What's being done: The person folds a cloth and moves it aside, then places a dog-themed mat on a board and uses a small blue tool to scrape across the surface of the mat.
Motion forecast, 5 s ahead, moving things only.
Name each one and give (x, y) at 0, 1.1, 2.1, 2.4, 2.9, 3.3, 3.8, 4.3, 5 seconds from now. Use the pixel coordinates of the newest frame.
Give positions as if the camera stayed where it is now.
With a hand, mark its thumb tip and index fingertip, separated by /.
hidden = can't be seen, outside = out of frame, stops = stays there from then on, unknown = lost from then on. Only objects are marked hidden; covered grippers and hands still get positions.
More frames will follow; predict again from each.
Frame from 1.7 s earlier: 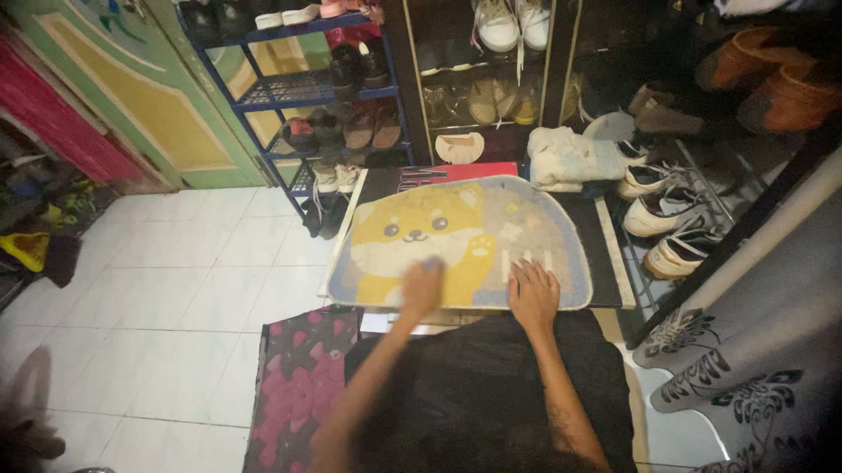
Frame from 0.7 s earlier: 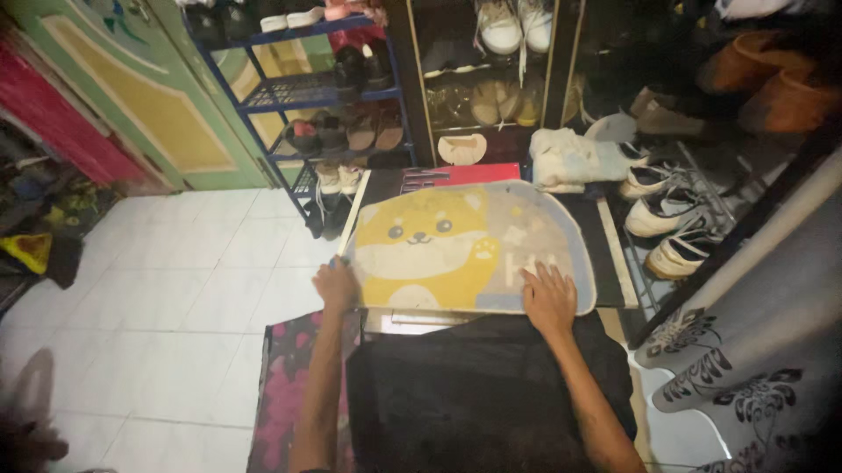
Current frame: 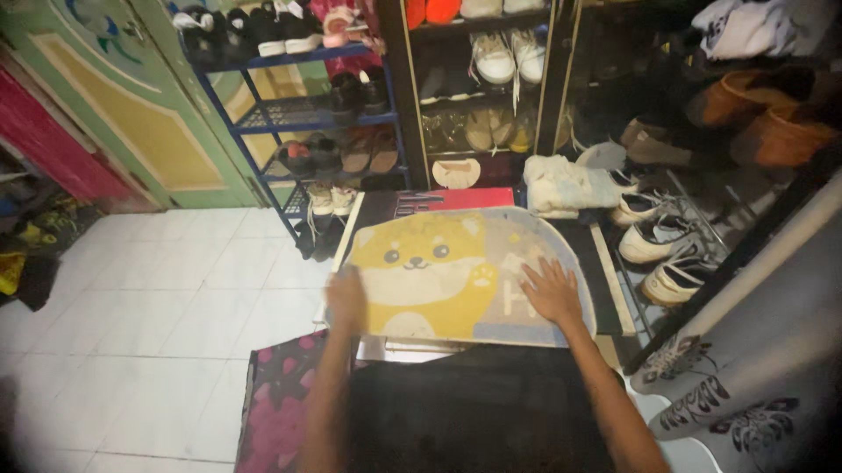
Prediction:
small blue scraping tool: (349, 272) (391, 260) (352, 281) (394, 272) (430, 262) (353, 266) (386, 268) (457, 262) (332, 279)
left hand: (355, 281)/(348, 273) (396, 262)/(391, 253) (367, 283)/(356, 271) (404, 284)/(401, 281) (436, 265)/(435, 263) (368, 274)/(362, 271) (392, 273)/(395, 266) (466, 269)/(461, 265) (344, 273)/(335, 272)

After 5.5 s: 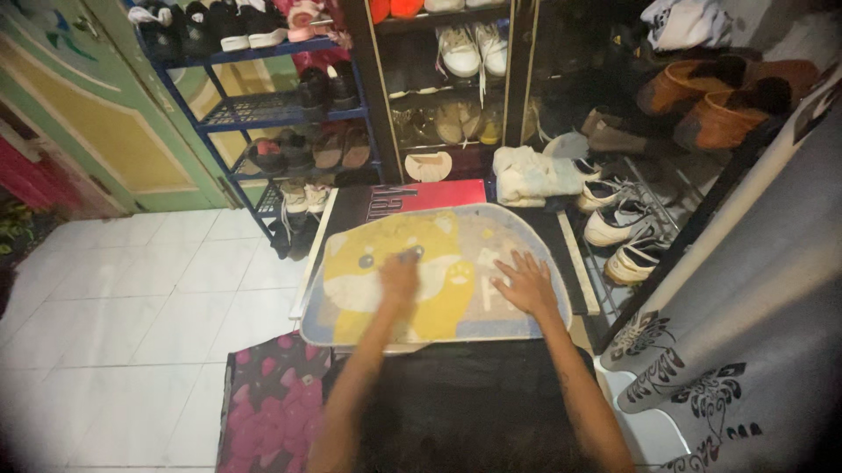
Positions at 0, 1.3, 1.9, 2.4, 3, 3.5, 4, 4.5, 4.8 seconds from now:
small blue scraping tool: (407, 256) (416, 246) (423, 257) (323, 267) (446, 251) (303, 271) (472, 252) (303, 273) (438, 244)
left hand: (410, 265)/(411, 258) (428, 254)/(431, 248) (430, 259)/(431, 258) (331, 269)/(323, 262) (455, 261)/(449, 247) (315, 269)/(301, 266) (480, 264)/(474, 246) (312, 270)/(295, 264) (448, 255)/(447, 250)

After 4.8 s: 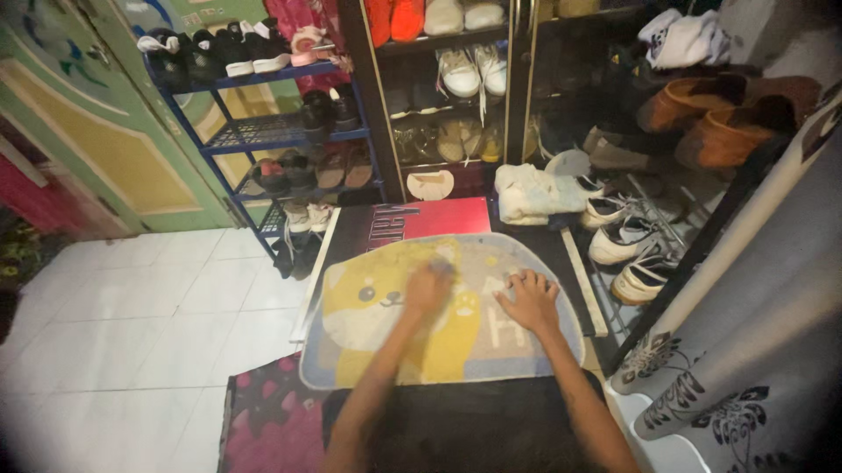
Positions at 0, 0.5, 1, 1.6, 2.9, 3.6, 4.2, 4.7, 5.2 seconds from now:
small blue scraping tool: (439, 267) (322, 276) (484, 259) (334, 263) (350, 267) (342, 280) (316, 320) (331, 283) (431, 253)
yellow and grey dog-print mat: (442, 310) (442, 310) (442, 310) (442, 310) (442, 310) (442, 310) (439, 331) (438, 310) (439, 309)
left hand: (450, 278)/(449, 273) (337, 277)/(326, 265) (495, 268)/(489, 251) (343, 264)/(335, 257) (368, 266)/(356, 257) (359, 277)/(343, 276) (336, 323)/(323, 308) (347, 283)/(335, 270) (436, 264)/(431, 249)
right hand: (496, 296)/(510, 285) (494, 299)/(507, 287) (494, 297)/(509, 285) (494, 298)/(506, 280) (491, 299)/(505, 275) (495, 292)/(511, 270) (503, 295)/(522, 272) (508, 291)/(530, 272) (505, 292)/(529, 273)

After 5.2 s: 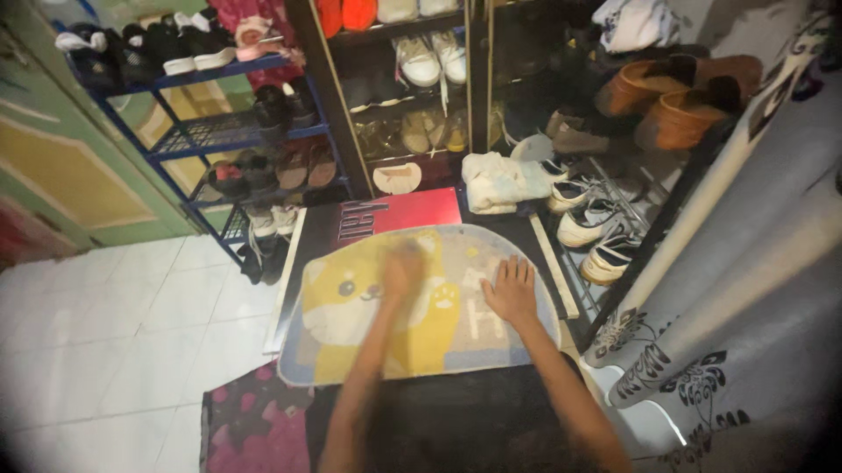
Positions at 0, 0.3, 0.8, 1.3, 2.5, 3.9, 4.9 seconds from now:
small blue scraping tool: (408, 247) (489, 242) (274, 282) (465, 249) (407, 272) (314, 294) (399, 279)
left hand: (414, 258)/(407, 243) (504, 252)/(500, 236) (291, 275)/(284, 272) (477, 260)/(473, 246) (414, 278)/(414, 274) (333, 297)/(323, 290) (414, 290)/(409, 280)

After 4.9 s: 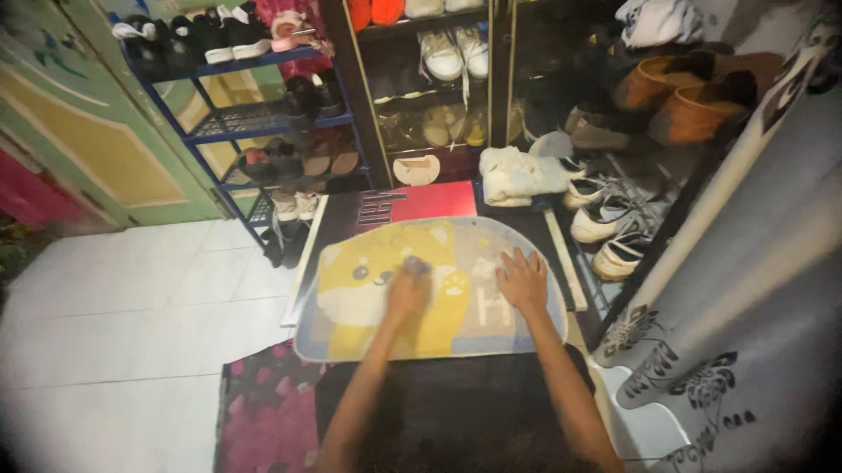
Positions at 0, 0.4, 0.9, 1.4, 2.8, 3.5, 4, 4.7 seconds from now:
small blue scraping tool: (413, 267) (375, 284) (357, 284) (322, 298) (418, 307) (411, 297) (294, 291) (332, 276)
left hand: (427, 278)/(423, 269) (380, 292)/(379, 282) (364, 292)/(353, 278) (334, 304)/(326, 294) (425, 319)/(418, 301) (418, 309)/(412, 296) (315, 291)/(300, 287) (338, 281)/(338, 285)

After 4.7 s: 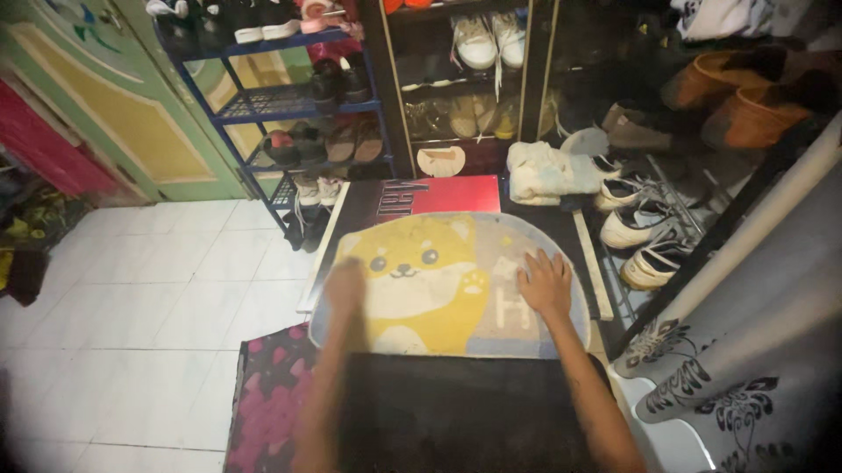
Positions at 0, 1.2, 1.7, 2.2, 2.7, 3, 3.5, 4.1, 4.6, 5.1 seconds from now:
small blue scraping tool: (350, 264) (385, 237) (391, 238) (473, 222) (366, 226) (368, 256) (510, 214) (295, 285) (508, 228) (332, 257)
left hand: (356, 269)/(356, 273) (404, 248)/(396, 243) (401, 245)/(399, 243) (489, 246)/(489, 233) (379, 231)/(370, 217) (374, 262)/(376, 263) (514, 221)/(512, 217) (304, 283)/(288, 270) (514, 242)/(510, 225) (351, 264)/(337, 252)
right hand: (521, 273)/(528, 256) (519, 270)/(527, 253) (522, 270)/(529, 253) (520, 267)/(527, 250) (520, 270)/(533, 251) (516, 269)/(528, 251) (529, 270)/(548, 252) (519, 269)/(541, 250) (523, 267)/(544, 248) (518, 271)/(536, 251)

